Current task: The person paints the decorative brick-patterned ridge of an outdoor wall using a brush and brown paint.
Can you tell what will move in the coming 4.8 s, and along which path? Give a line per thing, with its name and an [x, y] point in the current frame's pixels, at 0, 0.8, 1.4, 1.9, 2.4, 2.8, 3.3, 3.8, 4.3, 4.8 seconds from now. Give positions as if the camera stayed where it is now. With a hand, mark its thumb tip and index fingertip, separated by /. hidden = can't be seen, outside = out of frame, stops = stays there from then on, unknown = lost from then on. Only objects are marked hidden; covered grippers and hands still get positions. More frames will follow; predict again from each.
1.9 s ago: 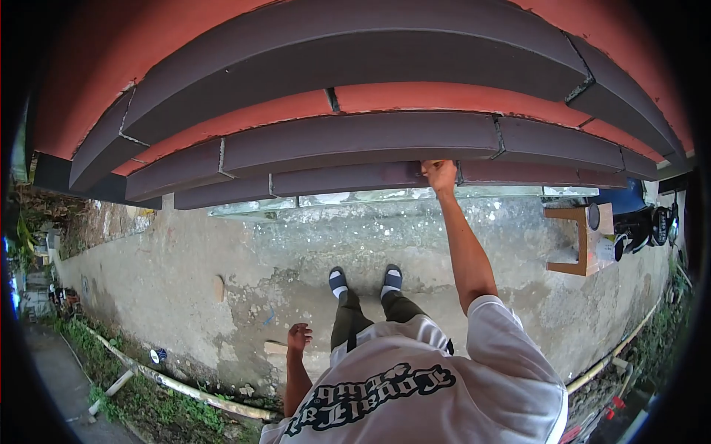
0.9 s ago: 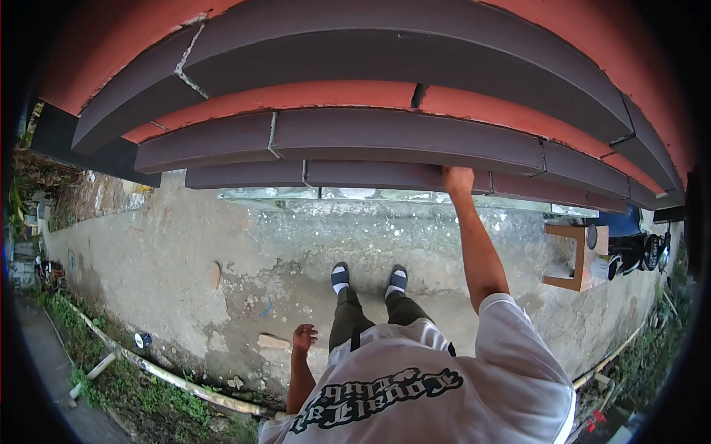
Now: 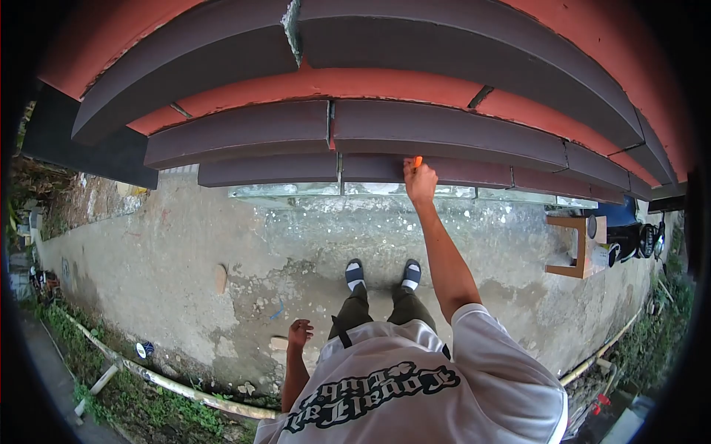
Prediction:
paintbrush with orange handle: [414, 164] [396, 166] [426, 166] [447, 166] [435, 164] [424, 163] [352, 161] [345, 163] [360, 170] [366, 172]
left hand: [305, 322]/[309, 322] [308, 321]/[312, 320] [327, 326]/[331, 326] [317, 322]/[320, 321] [302, 320]/[303, 313] [287, 311]/[291, 309] [280, 322]/[284, 318] [278, 317]/[283, 315] [277, 323]/[280, 319] [269, 319]/[273, 316]
right hand: [406, 165]/[410, 164] [396, 167]/[399, 163] [445, 160]/[449, 160] [450, 159]/[453, 159] [369, 155]/[376, 155] [419, 158]/[424, 159] [351, 148]/[359, 153] [347, 159]/[346, 151] [363, 167]/[355, 159] [368, 171]/[358, 163]

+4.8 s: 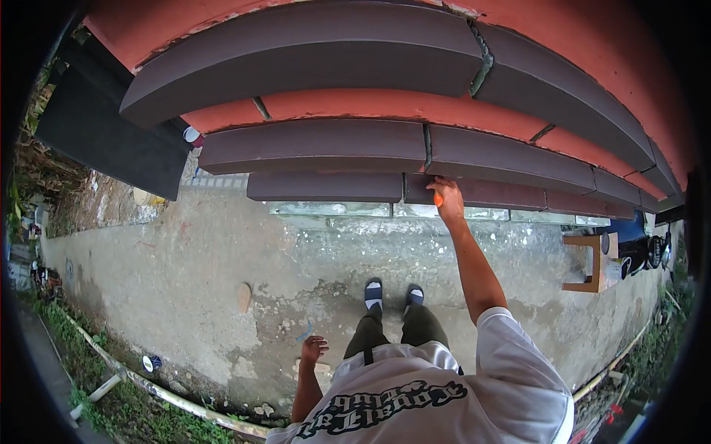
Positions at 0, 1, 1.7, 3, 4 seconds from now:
paintbrush with orange handle: [437, 194] [441, 186] [451, 192] [438, 187] [504, 191]
left hand: [319, 340]/[322, 337] [331, 324]/[334, 321] [351, 315]/[355, 314] [336, 285]/[340, 284] [353, 296]/[357, 296]
right hand: [438, 193]/[429, 186] [432, 185]/[432, 179] [455, 194]/[455, 188] [441, 180]/[445, 182] [502, 193]/[506, 185]

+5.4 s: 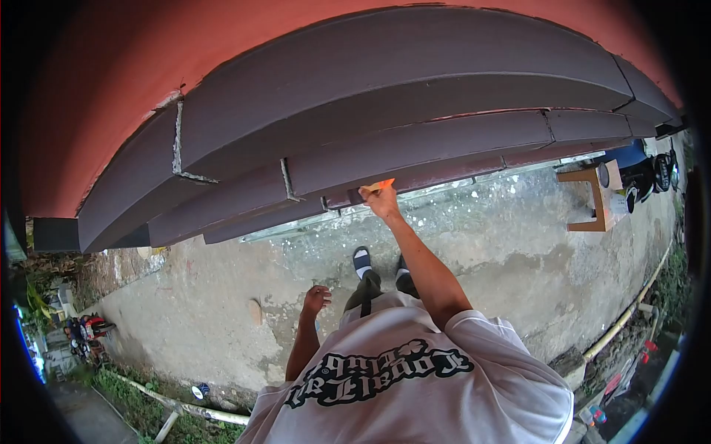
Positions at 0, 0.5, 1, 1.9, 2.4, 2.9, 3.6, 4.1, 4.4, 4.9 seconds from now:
paintbrush with orange handle: [374, 188] hidden hidden [387, 184] hidden hidden [354, 201] hidden hidden hidden
left hand: [323, 290]/[327, 288] [319, 292]/[323, 290] [305, 279]/[309, 277] [314, 271]/[318, 270] [319, 276]/[323, 278] [316, 273]/[319, 272] [302, 273]/[306, 272] [303, 270]/[307, 269] [304, 279]/[309, 279] [297, 282]/[302, 281]
right hand: [360, 189]/[365, 186] [385, 181]/[388, 173] [350, 183]/[353, 175] [374, 184]/[378, 179] [392, 175]/[396, 170] [338, 191]/[341, 181] [350, 197]/[350, 193] [404, 178]/[406, 175] [345, 193]/[350, 191] [380, 180]/[386, 179]

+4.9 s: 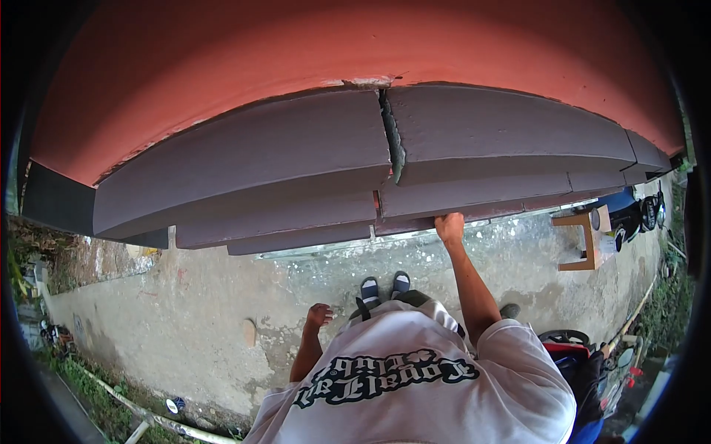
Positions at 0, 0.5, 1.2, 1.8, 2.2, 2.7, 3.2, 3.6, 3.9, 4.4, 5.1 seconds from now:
paintbrush with orange handle: hidden [404, 221] [490, 209] [512, 200] [510, 217] [529, 232] [514, 243] [519, 242] [490, 248] [489, 245] [468, 257]
left hand: [325, 305]/[329, 305] [331, 309]/[333, 308] [376, 330]/[377, 329] [388, 372]/[390, 372] [391, 365]/[395, 367] [409, 367]/[412, 368] [467, 345]/[469, 343] [466, 326]/[468, 324] [464, 328]/[466, 327] [461, 330]/[463, 329] [457, 332]/[459, 330]
right hand: [435, 213]/[438, 213] [399, 217]/[402, 214] [493, 212]/[492, 204] [511, 195]/[515, 196] [507, 213]/[507, 207] [529, 229]/[529, 222] [513, 242]/[515, 234] [517, 239]/[521, 231] [488, 248]/[490, 243] [484, 246]/[486, 241] [467, 258]/[467, 253]

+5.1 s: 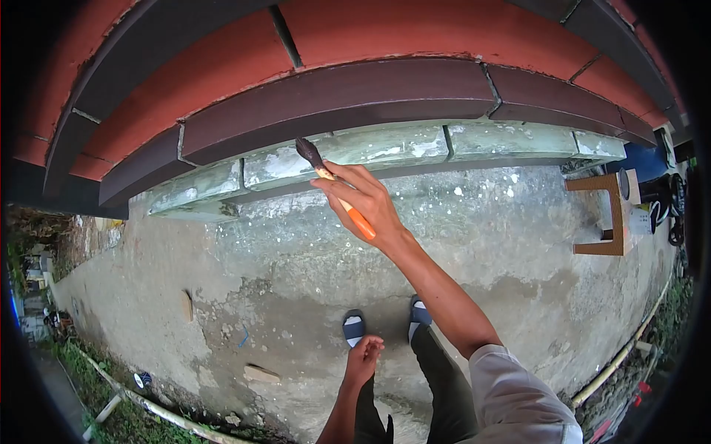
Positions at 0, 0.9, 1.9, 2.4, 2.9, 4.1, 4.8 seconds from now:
paintbrush with orange handle: [333, 186] [323, 53] [287, 70] [485, 47] hidden [270, 64] [165, 122]
left hand: [376, 345]/[381, 342] [323, 393]/[327, 388] [270, 401]/[277, 399] [226, 376]/[233, 377] [233, 381]/[243, 383] [240, 386]/[247, 389] [268, 389]/[272, 388]
right hand: [334, 190]/[325, 175] [299, 54]/[304, 62] [260, 72]/[265, 76] [471, 43]/[487, 51] [339, 48]/[351, 45] [255, 59]/[263, 63] [156, 125]/[160, 129]

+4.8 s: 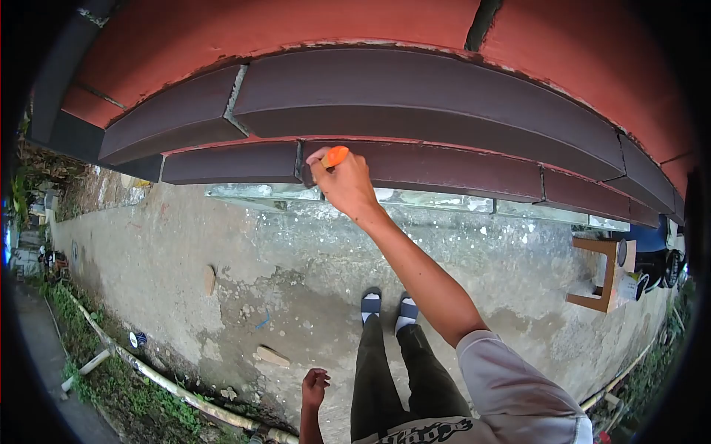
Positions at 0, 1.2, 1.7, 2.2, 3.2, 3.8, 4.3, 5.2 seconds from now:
paintbrush with orange handle: [327, 162] [485, 157] [323, 150] [445, 158] [573, 395] [620, 414] [644, 393] [668, 342]
left hand: [322, 374]/[325, 373] [329, 360]/[333, 356] [331, 365]/[330, 358] [328, 370]/[329, 365] [320, 363]/[320, 363] [509, 350]/[503, 348] [558, 325]/[552, 324] [611, 324]/[610, 323]
right hand: [318, 162]/[316, 164] [480, 157]/[482, 152] [313, 154]/[317, 150] [436, 151]/[435, 149] [580, 394]/[577, 386] [623, 413]/[622, 408] unknown

